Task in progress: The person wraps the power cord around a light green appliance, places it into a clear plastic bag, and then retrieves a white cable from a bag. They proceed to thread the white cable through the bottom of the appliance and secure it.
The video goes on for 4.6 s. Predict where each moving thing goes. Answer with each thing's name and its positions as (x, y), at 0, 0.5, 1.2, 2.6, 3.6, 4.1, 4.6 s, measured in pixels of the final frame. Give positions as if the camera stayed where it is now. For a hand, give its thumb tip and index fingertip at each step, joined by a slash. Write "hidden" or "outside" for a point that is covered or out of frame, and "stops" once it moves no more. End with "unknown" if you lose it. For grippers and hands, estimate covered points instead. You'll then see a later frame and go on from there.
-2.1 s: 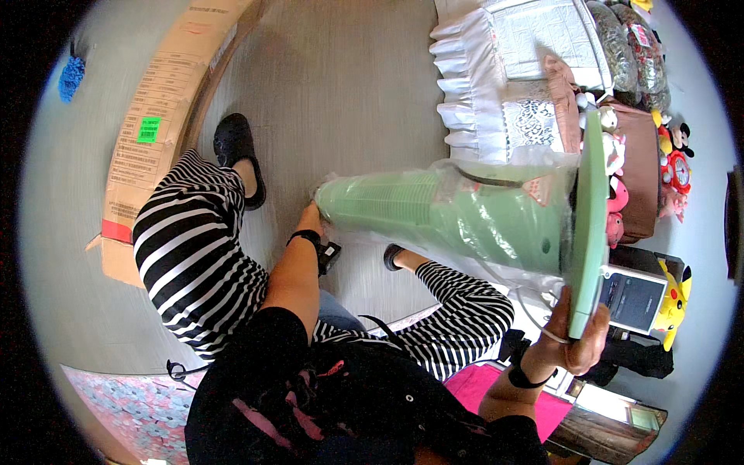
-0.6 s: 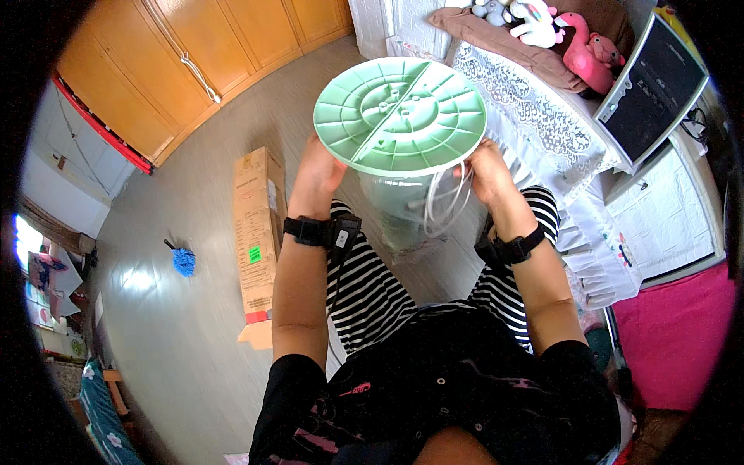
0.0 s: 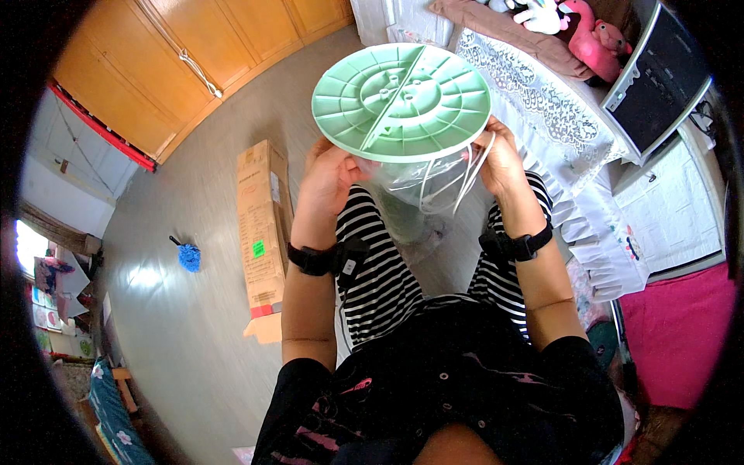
white cable tie: (458, 177) (467, 173) (502, 188) (454, 224) (345, 181) (417, 147) (450, 135)
left hand: (346, 136)/(355, 124) (343, 151)/(345, 125) (455, 256)/(458, 206) (404, 237)/(408, 249) (322, 142)/(330, 142) (359, 114)/(368, 109) (383, 102)/(390, 90)
right hand: (464, 128)/(464, 116) (486, 121)/(483, 112) (547, 160)/(538, 162) (498, 214)/(494, 226) (493, 97)/(486, 101) (454, 95)/(446, 90) (469, 92)/(464, 89)

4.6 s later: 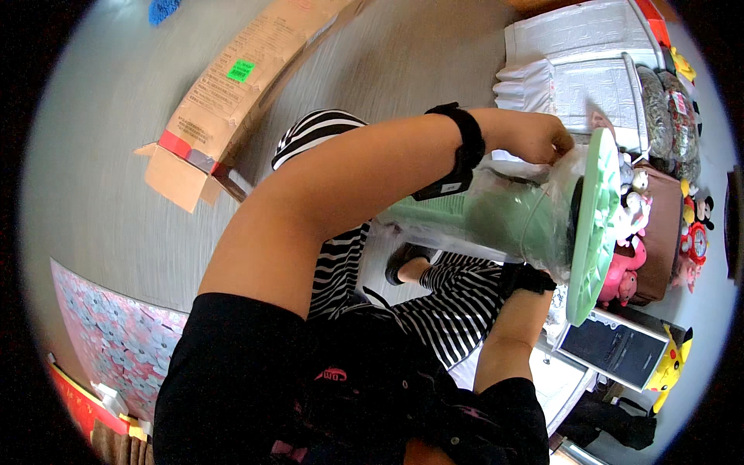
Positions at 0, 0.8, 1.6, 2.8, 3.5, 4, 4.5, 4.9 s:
light green tower fan in clear plastic bag: (523, 221) (523, 221) (523, 221) (546, 225) (565, 212) (576, 236) stops
white cable tie: (529, 227) (520, 232) (502, 228) hidden hidden (521, 229) (517, 278) (511, 278)
left hand: (553, 163)/(564, 162) (560, 159)/(567, 159) (562, 169)/(566, 161) (539, 199)/(534, 167) (533, 205)/(532, 192) (536, 241)/(540, 227) (550, 261)/(538, 259) (541, 258)/(533, 258)
right hand: (565, 217)/(563, 207) (560, 227)/(558, 218) (558, 231)/(556, 222) (559, 261)/(556, 253) (557, 240)/(552, 229) (546, 272)/(540, 263) (531, 268)/(538, 258) (537, 268)/(550, 250)

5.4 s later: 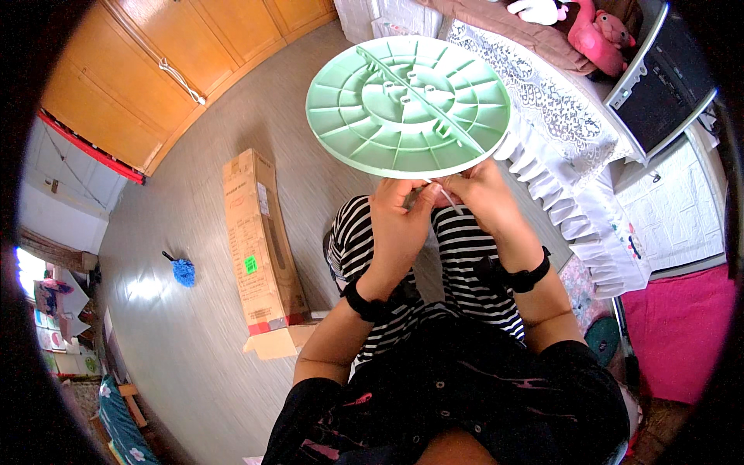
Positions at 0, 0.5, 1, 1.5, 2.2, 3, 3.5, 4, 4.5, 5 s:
white cable tie: (446, 195) (452, 194) (442, 199) (454, 196) (459, 196) (458, 195) (435, 185) hidden hidden hidden
left hand: (432, 185)/(431, 181) (437, 183)/(442, 182) (437, 191)/(444, 189) (439, 190)/(447, 185) (436, 188)/(447, 190) (436, 186)/(447, 181) (428, 188)/(435, 177) (396, 172)/(401, 179) (396, 170)/(394, 166) (403, 169)/(399, 158)
right hand: (436, 169)/(428, 161) (462, 195)/(455, 183) (453, 173)/(447, 164) (465, 170)/(454, 157) (469, 169)/(457, 166) (468, 172)/(453, 172) (450, 176)/(440, 187) (483, 147)/(486, 164) (477, 148)/(465, 143) (463, 150)/(463, 130)

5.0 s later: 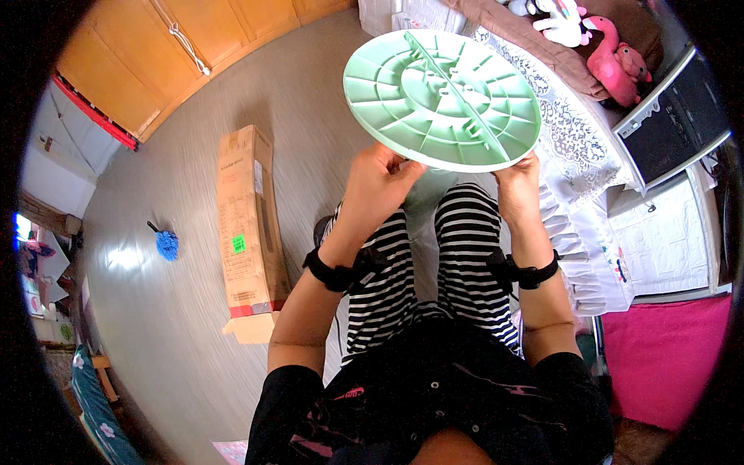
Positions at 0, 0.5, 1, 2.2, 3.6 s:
light green tower fan in clear plastic bag: (441, 114) (434, 112) (427, 111) (421, 116) (478, 126)
left hand: (424, 164)/(420, 153) (427, 164)/(428, 166) (424, 160)/(434, 154) (418, 164)/(430, 169) (251, 322)/(253, 328)
right hand: (483, 154)/(487, 135) (481, 148)/(480, 134) (485, 152)/(480, 140) (480, 148)/(479, 136) (572, 181)/(571, 176)

